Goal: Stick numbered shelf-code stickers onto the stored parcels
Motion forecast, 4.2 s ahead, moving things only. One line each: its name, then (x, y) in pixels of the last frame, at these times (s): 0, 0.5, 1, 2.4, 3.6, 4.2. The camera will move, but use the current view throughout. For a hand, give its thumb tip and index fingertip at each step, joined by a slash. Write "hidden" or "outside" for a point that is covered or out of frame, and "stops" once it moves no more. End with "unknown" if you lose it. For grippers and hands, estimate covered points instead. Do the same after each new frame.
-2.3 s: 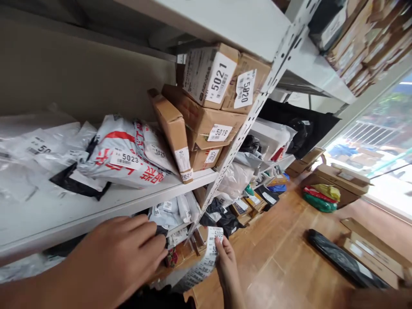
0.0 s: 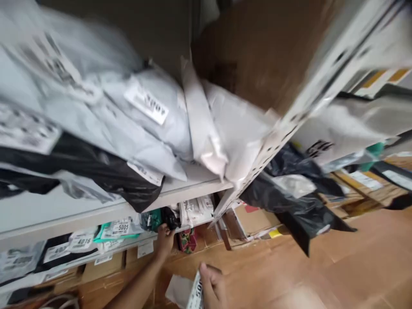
strip of numbered stickers: (195, 292) (172, 243) (169, 244) (163, 242) (171, 240) (173, 241)
small black plastic parcel: (171, 217) (173, 209) (174, 210) (172, 215) (165, 209) (165, 209)
dark green plastic parcel: (154, 220) (162, 224) (160, 220) (159, 200) stops
small white plastic parcel: (184, 213) (184, 213) (184, 213) (184, 213) (174, 200) (175, 199)
left hand: (170, 231)/(174, 224) (161, 220)/(169, 216) (159, 218)/(168, 214) (163, 217)/(165, 215) (173, 221)/(170, 222) (173, 220)/(173, 220)
right hand: (195, 262)/(190, 283) (169, 233)/(167, 215) (166, 231)/(171, 211) (165, 225)/(164, 229) (175, 225)/(175, 230) unknown

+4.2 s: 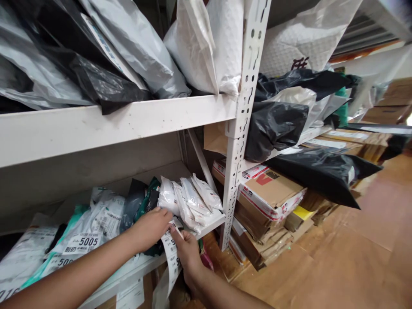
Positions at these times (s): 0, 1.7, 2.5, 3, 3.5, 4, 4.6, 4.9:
strip of numbered stickers: (171, 257) (160, 250) (190, 256) (189, 258) (190, 263) (199, 263) (215, 247) (212, 248)
left hand: (168, 222)/(168, 225) (169, 195)/(168, 198) (182, 206)/(184, 215) (187, 209)/(185, 210) (185, 210)/(182, 210) (186, 210)/(182, 212) (202, 205)/(197, 212) (196, 215)/(198, 214)

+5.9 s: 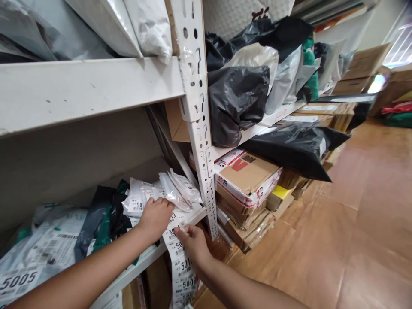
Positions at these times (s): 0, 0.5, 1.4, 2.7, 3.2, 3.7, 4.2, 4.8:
strip of numbered stickers: (182, 262) (198, 262) (179, 253) (193, 248) (190, 243) (205, 254) (210, 246) (194, 237)
small white plastic parcel: (173, 194) (170, 196) (163, 192) (163, 186) (162, 186) (162, 186) hidden hidden
left hand: (169, 210)/(171, 208) (162, 210)/(162, 194) (175, 194)/(173, 194) (181, 204)/(172, 206) (177, 199)/(172, 206) (173, 204)/(175, 200) (181, 197)/(186, 198) (186, 192)/(182, 196)
right hand: (175, 224)/(181, 235) (191, 256)/(188, 244) (171, 203)/(178, 214) (182, 205)/(186, 215) (183, 205)/(192, 218) (185, 225)/(200, 231) (197, 220)/(193, 224) (190, 194)/(190, 203)

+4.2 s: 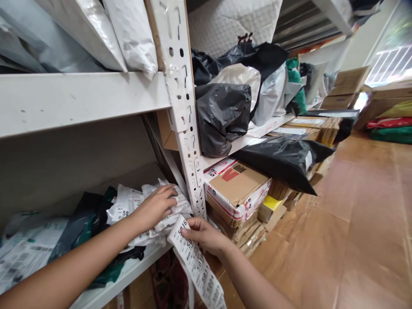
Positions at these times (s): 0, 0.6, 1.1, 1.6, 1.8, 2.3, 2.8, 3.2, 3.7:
strip of numbered stickers: (193, 262) (180, 251) (179, 246) (183, 241) (184, 240) (184, 240) (185, 242) (196, 248) (191, 272)
small white plastic parcel: (176, 198) (174, 196) (175, 196) (175, 197) (175, 196) (175, 197) (175, 196) (175, 200) (166, 205)
left hand: (169, 207)/(174, 208) (175, 201)/(170, 205) (172, 198)/(170, 202) (169, 199)/(171, 200) (171, 201)/(171, 204) (172, 202)/(171, 205) (172, 202)/(171, 205) (170, 203)/(173, 195) (176, 258)/(176, 228)
right hand: (181, 233)/(179, 237) (179, 203)/(178, 213) (183, 206)/(183, 220) (186, 211)/(192, 227) (186, 213)/(193, 229) (186, 214)/(195, 229) (186, 219)/(193, 233) (193, 227)/(197, 239) (197, 246)/(198, 261)

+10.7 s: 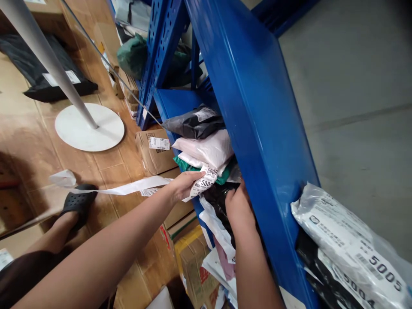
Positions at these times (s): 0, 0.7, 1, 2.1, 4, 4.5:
strip of numbered stickers: (196, 185) (205, 196) (201, 189) (190, 208) (193, 165) (195, 168)
left hand: (206, 174)/(209, 175) (216, 186)/(213, 192) (212, 183)/(202, 192) (207, 196)/(198, 200) (204, 153)/(198, 164) (211, 153)/(203, 162)
right hand: (233, 187)/(236, 174) (232, 182)/(234, 185) unknown

